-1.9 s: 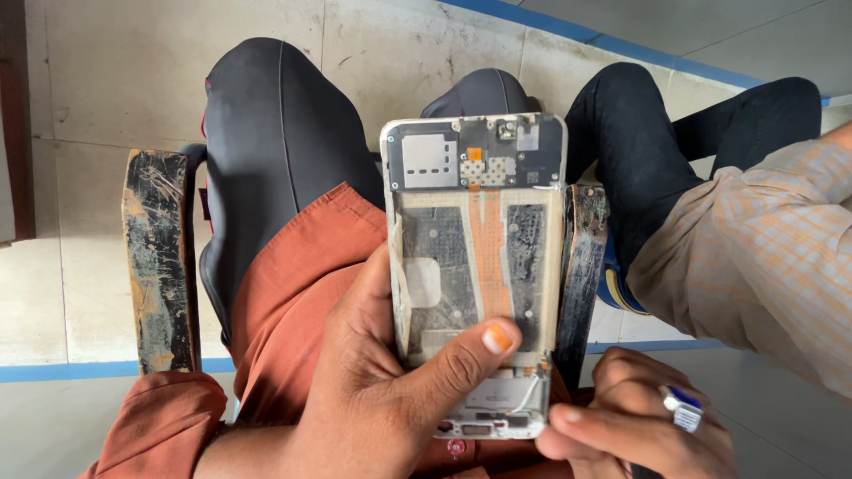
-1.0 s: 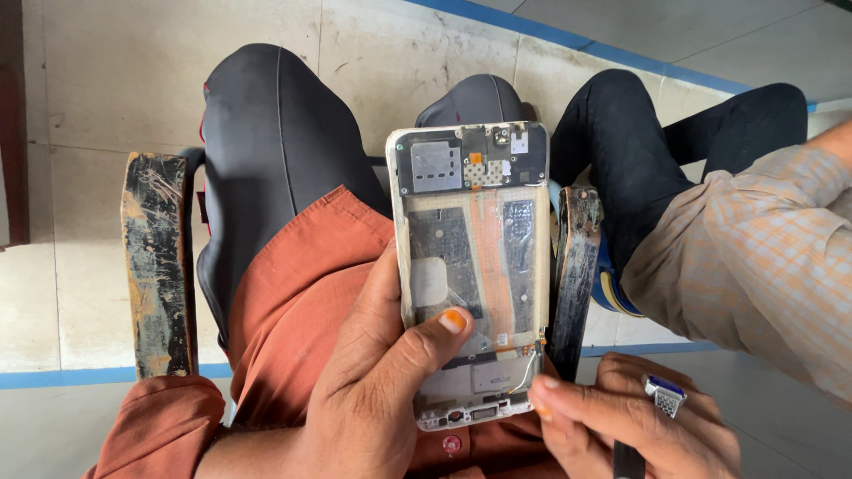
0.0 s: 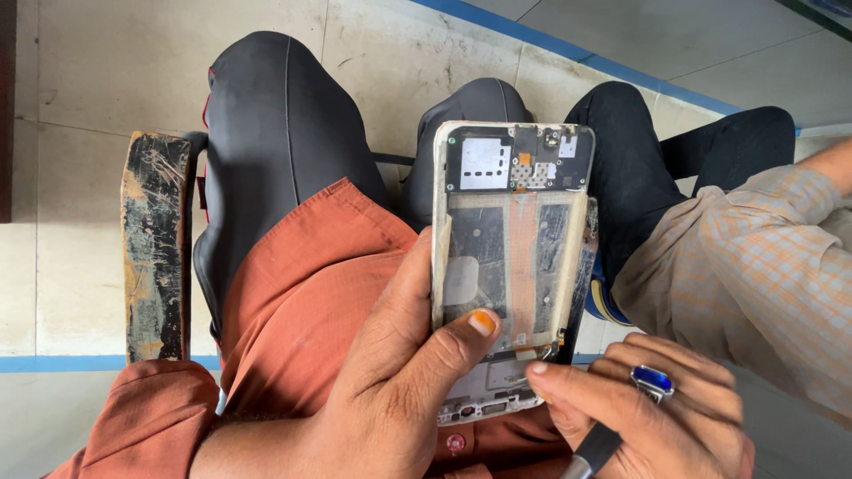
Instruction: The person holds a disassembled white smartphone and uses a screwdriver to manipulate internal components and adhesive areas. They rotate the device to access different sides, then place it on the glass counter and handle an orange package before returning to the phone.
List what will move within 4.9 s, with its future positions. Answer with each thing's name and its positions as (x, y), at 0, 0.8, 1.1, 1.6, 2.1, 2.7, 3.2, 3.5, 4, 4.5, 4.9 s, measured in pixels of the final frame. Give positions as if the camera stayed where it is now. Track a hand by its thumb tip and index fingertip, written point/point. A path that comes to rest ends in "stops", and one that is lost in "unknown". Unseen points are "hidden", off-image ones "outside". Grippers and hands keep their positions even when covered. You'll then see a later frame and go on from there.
disassembled white smartphone: (507, 273) (512, 278) (510, 277) (515, 277) (500, 274) (493, 290) (511, 287) (508, 288) (505, 293) (506, 295) (513, 301)
black and silver screwdriver: (600, 443) (586, 443) (591, 442) (608, 451) (665, 467) (684, 451) (649, 443) (634, 448) (644, 456) (652, 462) (658, 467)
left hand: (482, 324)/(488, 215) (481, 332)/(490, 224) (481, 334)/(486, 227) (484, 337)/(490, 222) (468, 334)/(473, 218) (455, 351)/(471, 239) (473, 350)/(480, 229) (472, 348)/(477, 227) (529, 406)/(485, 239) (529, 396)/(502, 248) (528, 406)/(510, 253)
right hand: (533, 375)/(547, 354) (530, 372)/(548, 359) (531, 373)/(551, 360) (547, 374)/(558, 357) (572, 396)/(586, 388) (604, 412)/(643, 411) (561, 428)/(583, 374) (552, 422)/(581, 385) (547, 432)/(570, 396) (645, 337)/(663, 370) (618, 438)/(628, 444)

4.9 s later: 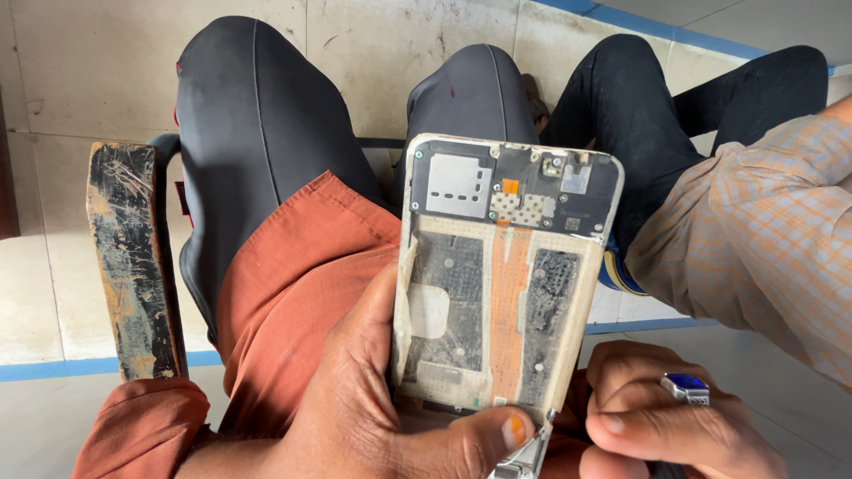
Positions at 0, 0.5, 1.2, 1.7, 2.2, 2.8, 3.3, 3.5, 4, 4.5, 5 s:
disassembled white smartphone: (497, 309) (506, 313) (503, 314) (507, 311) (500, 301) (512, 301) (511, 303) (515, 303) (506, 296) stops
black and silver screwdriver: (663, 470) (627, 463) (625, 460) (628, 460) (622, 444) (620, 439) (618, 453) (609, 473) (639, 469) (601, 470) (605, 469)
left hand: (513, 426)/(494, 254) (514, 429)/(496, 258) (512, 429)/(499, 253) (516, 426)/(504, 255) (515, 414)/(494, 240) (455, 377)/(476, 240) (456, 373)/(483, 240) (456, 367)/(478, 245) (447, 361)/(475, 240) (454, 347)/(491, 247) (446, 353)/(477, 245)
right hand: (620, 440)/(632, 445) (590, 447)/(575, 391) (554, 460)/(569, 385) (556, 464)/(568, 388) (545, 432)/(572, 355) (540, 431)/(565, 344) (545, 418)/(563, 360) (509, 417)/(542, 391) (545, 427)/(552, 382) (526, 417)/(527, 397) (531, 421)/(536, 397)

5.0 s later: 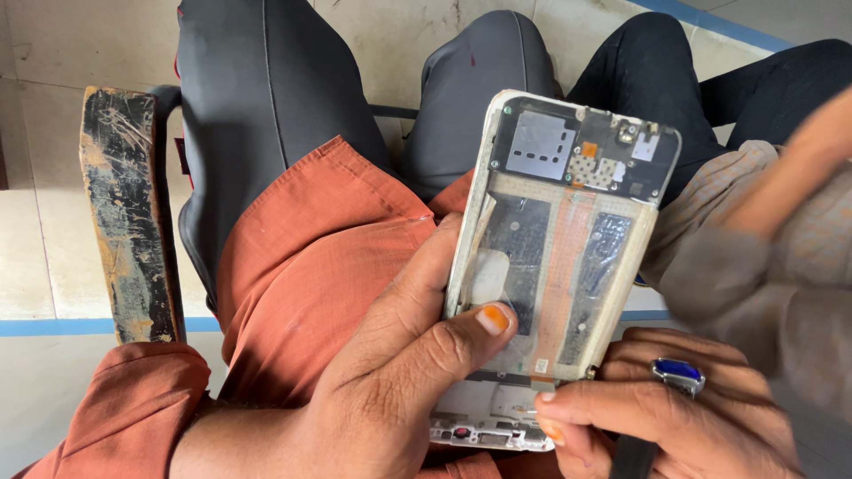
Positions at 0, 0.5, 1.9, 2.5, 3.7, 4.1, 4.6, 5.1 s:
disassembled white smartphone: (549, 273) (547, 277) (546, 269) (552, 261) (546, 259) (538, 262) (541, 257) (537, 253)
black and silver screwdriver: (634, 455) (639, 458) (619, 446) (640, 444) (793, 439) (720, 436) (605, 458) (621, 450)
left hand: (482, 330)/(512, 220) (476, 299)/(545, 229) (466, 289)/(525, 213) (506, 314)/(547, 231) (510, 384)/(506, 203) (504, 387)/(502, 199) (509, 383)/(502, 203) (510, 378)/(500, 196)
right hand: (554, 404)/(564, 380) (552, 426)/(566, 389) (547, 381)/(567, 353) (544, 395)/(572, 368) (654, 434)/(722, 424) outside/(801, 467) (608, 461)/(608, 423) (591, 436)/(603, 384)

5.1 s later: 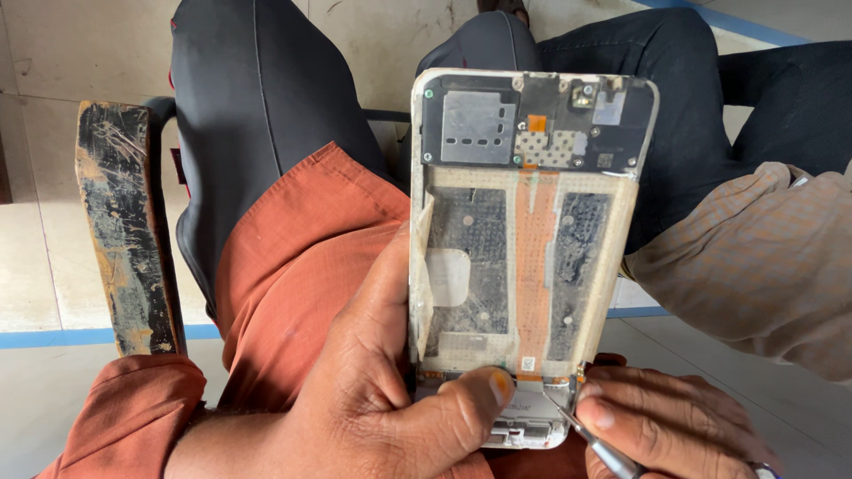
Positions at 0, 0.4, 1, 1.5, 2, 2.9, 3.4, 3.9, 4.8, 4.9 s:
disassembled white smartphone: (520, 261) (518, 260) (520, 260) (530, 257) (523, 262) (521, 278) (526, 284) (514, 277) (524, 280) (527, 282)
black and silver screwdriver: (615, 459) (612, 456) (605, 450) (602, 452) (605, 460) (635, 465) (600, 465) (576, 470) (607, 465) (594, 460)
left hand: (493, 389)/(484, 203) (493, 385)/(478, 200) (490, 384)/(473, 196) (507, 421)/(490, 199) (518, 411)/(489, 204) (513, 388)/(490, 213) (516, 390)/(506, 230) (509, 379)/(483, 218) (541, 434)/(510, 215) (538, 437)/(510, 218)
right hand: (585, 445)/(596, 392) (625, 458)/(600, 395) (629, 454)/(598, 393) (621, 452)/(592, 392) (609, 468)/(585, 406) (600, 444)/(617, 394) (580, 450)/(573, 404) outside/(604, 449) (579, 432)/(602, 385) (578, 452)/(593, 410)

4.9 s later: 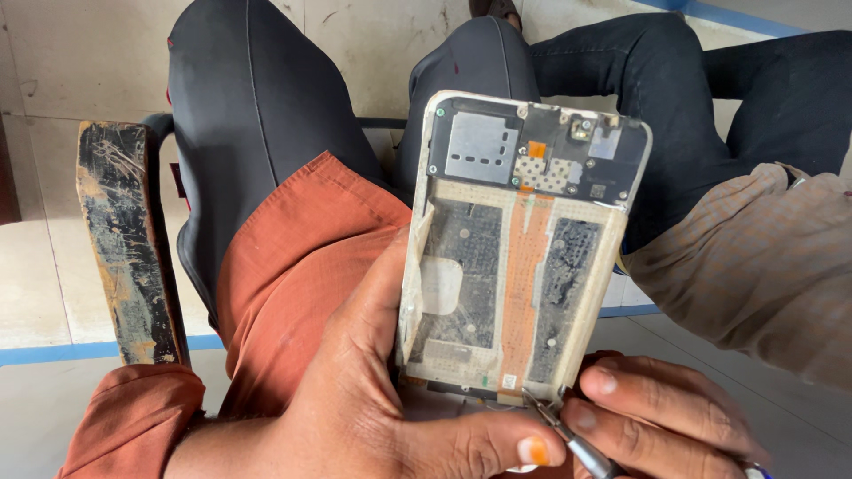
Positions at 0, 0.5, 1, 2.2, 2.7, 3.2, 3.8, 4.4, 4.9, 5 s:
disassembled white smartphone: (514, 282) (505, 279) (504, 281) (513, 280) (509, 295) (507, 306) (516, 297) (512, 302) (490, 299) (481, 296)
black and silver screwdriver: (591, 458) (589, 465) (601, 463) (604, 459) (689, 440) (655, 412) (645, 411) (640, 418) (721, 422) (733, 397)
left hand: (526, 436)/(498, 219) (521, 413)/(475, 215) (518, 410)/(476, 218) (517, 411)/(485, 223) (521, 436)/(485, 226) (516, 444)/(490, 226) (411, 321)/(487, 240) (428, 325)/(493, 271) (416, 295)/(474, 240) (409, 289)/(470, 226)
right hand: (575, 450)/(588, 408) (574, 460)/(575, 423) (600, 451)/(609, 418) (598, 451)/(604, 415) (634, 416)/(624, 352) (646, 390)/(626, 323) (599, 401)/(603, 372) (618, 417)/(623, 397) (744, 453)/(773, 396) (736, 433)/(758, 375)

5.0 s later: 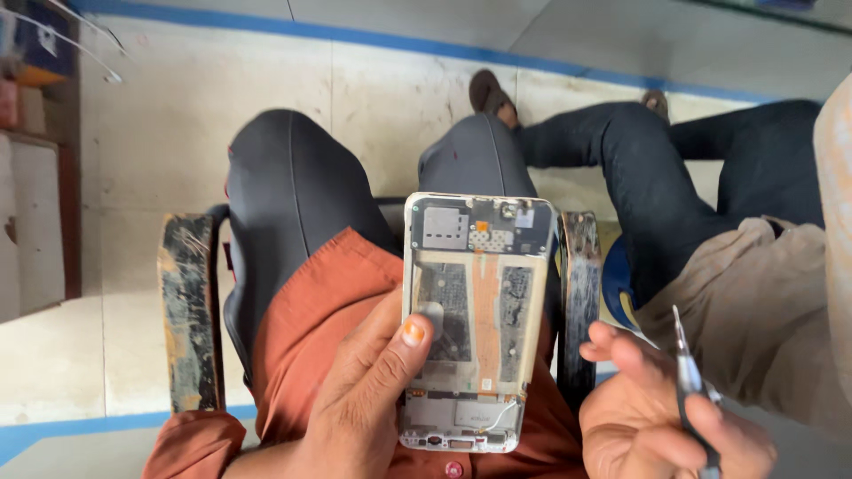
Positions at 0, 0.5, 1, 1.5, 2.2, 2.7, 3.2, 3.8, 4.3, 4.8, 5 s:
disassembled white smartphone: (474, 322) (463, 313) (418, 272) (395, 198) (463, 67) (547, 61) (549, 111) (498, 126) (492, 121) (506, 143) (505, 159)
black and silver screwdriver: (694, 399) (639, 372) (591, 313) (509, 225) (493, 223) (501, 223) (508, 232) (516, 235) (513, 234) (557, 234) (687, 213)
left hand: (417, 317)/(465, 270) (399, 309)/(463, 269) (327, 243)/(422, 241) (314, 167)/(379, 159) (375, 13)/outside (443, 11)/outside (475, 74)/(579, 37) (425, 98)/(516, 55) (408, 91)/(513, 58) (400, 113)/(553, 118) (380, 133)/(552, 112)
right hand: (700, 431)/(709, 378) (625, 405)/(649, 313) (577, 340)/(591, 249) (499, 216)/(506, 181) (487, 196)/(483, 176) (491, 210)/(491, 188) (499, 218)/(496, 193) (503, 218)/(503, 192) (497, 217)/(499, 193) (543, 219)/(532, 195) (694, 233)/(690, 174)

